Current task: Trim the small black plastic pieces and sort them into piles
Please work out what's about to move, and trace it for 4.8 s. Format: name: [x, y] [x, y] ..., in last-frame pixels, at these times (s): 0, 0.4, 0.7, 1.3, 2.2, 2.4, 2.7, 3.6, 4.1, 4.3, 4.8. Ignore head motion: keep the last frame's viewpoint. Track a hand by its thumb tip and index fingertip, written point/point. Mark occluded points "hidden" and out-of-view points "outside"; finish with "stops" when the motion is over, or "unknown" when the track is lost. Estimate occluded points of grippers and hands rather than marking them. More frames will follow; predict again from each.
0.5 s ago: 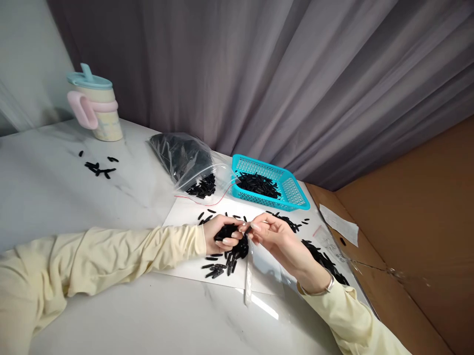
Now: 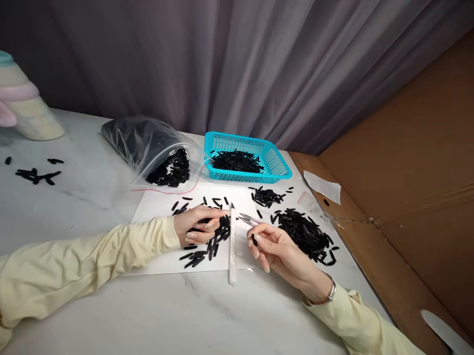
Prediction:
small black plastic piece: [254, 240] [242, 241] [240, 243] [242, 244] [249, 251] [248, 251] [246, 253] [242, 235] stops
handful of black plastic pieces: [201, 224] [214, 229] [213, 231] [213, 230] [214, 238] [215, 239] [214, 239] hidden hidden hidden hidden
left hand: [227, 212]/[206, 225] [238, 237]/[235, 242] [237, 240]/[235, 248] [237, 241]/[235, 247] [239, 251]/[237, 259] [240, 252]/[240, 260] [240, 250]/[240, 259] [235, 234]/[239, 238] stops
right hand: [255, 239]/[253, 241] [246, 247]/[245, 239] [244, 246]/[246, 239] [243, 249]/[242, 242] [240, 253]/[253, 254] [236, 259]/[252, 259] [234, 263]/[247, 259] [248, 242]/[243, 237] stops

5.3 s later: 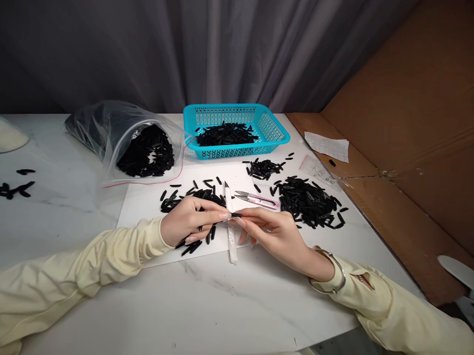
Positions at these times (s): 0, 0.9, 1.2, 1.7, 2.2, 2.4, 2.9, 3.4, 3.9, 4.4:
left hand: [229, 215]/[231, 221] [231, 220]/[234, 221] [230, 222]/[235, 221] [229, 221]/[235, 217] [229, 222]/[235, 221] [230, 223]/[233, 220] [233, 224]/[233, 220] [230, 224]/[230, 210] [222, 225]/[219, 211] [215, 207]/[232, 203]
right hand: [241, 223]/[235, 220] [238, 225]/[229, 216] [242, 224]/[231, 214] [241, 224]/[237, 220] [241, 223]/[233, 218] [243, 223]/[238, 223] [252, 212]/[247, 217] [229, 151]/[222, 152] [208, 209]/[201, 217] [232, 185]/[238, 193]

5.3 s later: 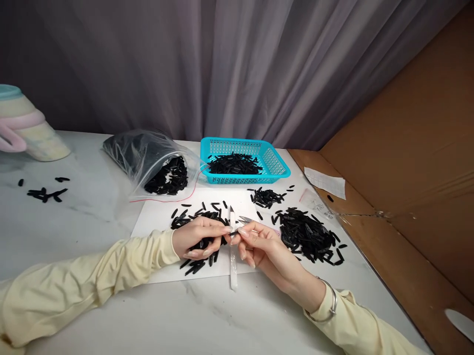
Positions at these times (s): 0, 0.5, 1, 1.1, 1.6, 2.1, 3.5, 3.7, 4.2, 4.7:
small black plastic piece: [233, 233] [236, 237] [235, 241] [235, 241] [236, 242] [237, 243] [236, 240] stops
left hand: [229, 227]/[227, 243] [231, 237]/[229, 245] [228, 238]/[230, 248] [228, 238]/[229, 248] [229, 238]/[227, 247] [230, 239]/[225, 248] [231, 243]/[230, 241] [231, 243]/[232, 240] [233, 236]/[226, 246] [231, 234]/[229, 239]
right hand: [242, 230]/[243, 237] [244, 234]/[245, 240] [243, 243]/[240, 239] [243, 243]/[240, 240] [244, 245]/[242, 240] [243, 241]/[242, 240] [245, 242]/[245, 235] [244, 242]/[245, 235] [241, 245]/[242, 234] [242, 242]/[243, 233]

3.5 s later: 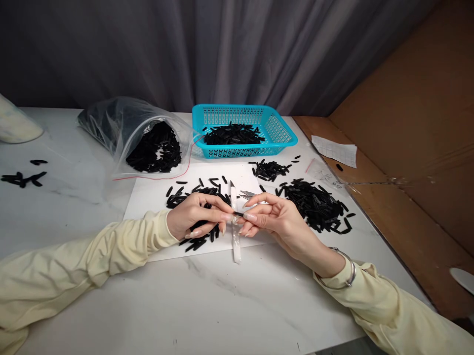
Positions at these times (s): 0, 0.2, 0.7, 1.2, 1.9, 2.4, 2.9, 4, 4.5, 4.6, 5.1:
white craft knife: [235, 225] [235, 225] [235, 225] [235, 225] [235, 225] [235, 225] [245, 220] [335, 276] [339, 220] [314, 208] [340, 203]
left hand: [232, 217]/[231, 215] [232, 217]/[233, 215] [234, 210]/[227, 221] [232, 208]/[230, 214] [231, 213]/[242, 215] [230, 208]/[239, 211] [232, 217]/[242, 221] [234, 216]/[239, 223] [232, 215]/[235, 223] [232, 214]/[233, 223] [234, 212]/[237, 223]
right hand: [247, 215]/[248, 208] [247, 215]/[248, 208] [244, 219]/[244, 208] [244, 215]/[245, 207] [240, 217]/[234, 203] [253, 196]/[243, 182] [251, 191]/[256, 199] [286, 251]/[275, 250] [281, 230]/[281, 238] [272, 220]/[276, 228] [263, 216]/[263, 219]

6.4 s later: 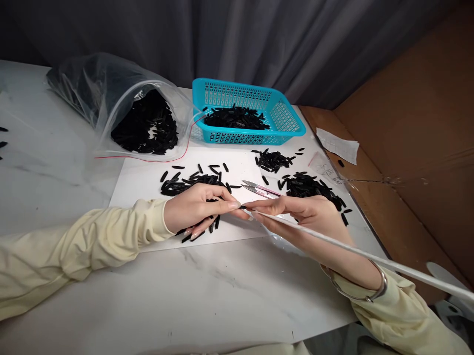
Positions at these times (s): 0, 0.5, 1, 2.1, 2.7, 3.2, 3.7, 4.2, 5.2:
white craft knife: [354, 250] [297, 276] [318, 272] [360, 232] [262, 248] stops
handful of black plastic pieces: hidden hidden hidden hidden hidden [227, 195] [214, 213] [212, 219] hidden
left hand: [238, 204]/[234, 213] [239, 204]/[236, 213] [240, 203]/[235, 210] [239, 205]/[235, 212] [258, 97]/[250, 99] [255, 147]/[236, 203] [254, 210]/[263, 213] [253, 207]/[241, 220] [330, 129]/[312, 140]
right hand: [259, 215]/[258, 227] [259, 224]/[251, 227] [261, 215]/[251, 216] [259, 216]/[261, 222] [257, 184]/[244, 182] [228, 197]/[234, 197] [257, 232]/[259, 232] [251, 220]/[255, 222] [254, 50]/[249, 59]

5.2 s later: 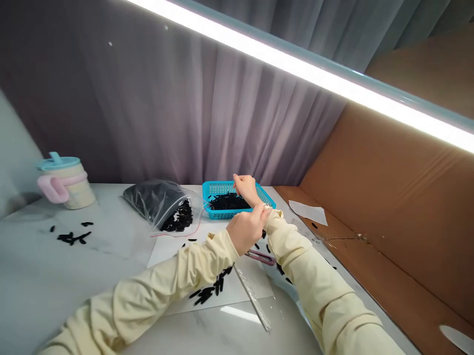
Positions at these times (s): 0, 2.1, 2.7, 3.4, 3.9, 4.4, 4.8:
small black plastic piece: hidden hidden hidden [236, 254] [232, 272] stops
handful of black plastic pieces: hidden hidden hidden [214, 266] [210, 279] [211, 279] hidden
left hand: [267, 213]/[265, 217] [205, 158]/[209, 164] [188, 142]/[197, 154] [238, 246]/[229, 262] [230, 261]/[223, 278] [229, 258]/[225, 273] [232, 266]/[228, 278]

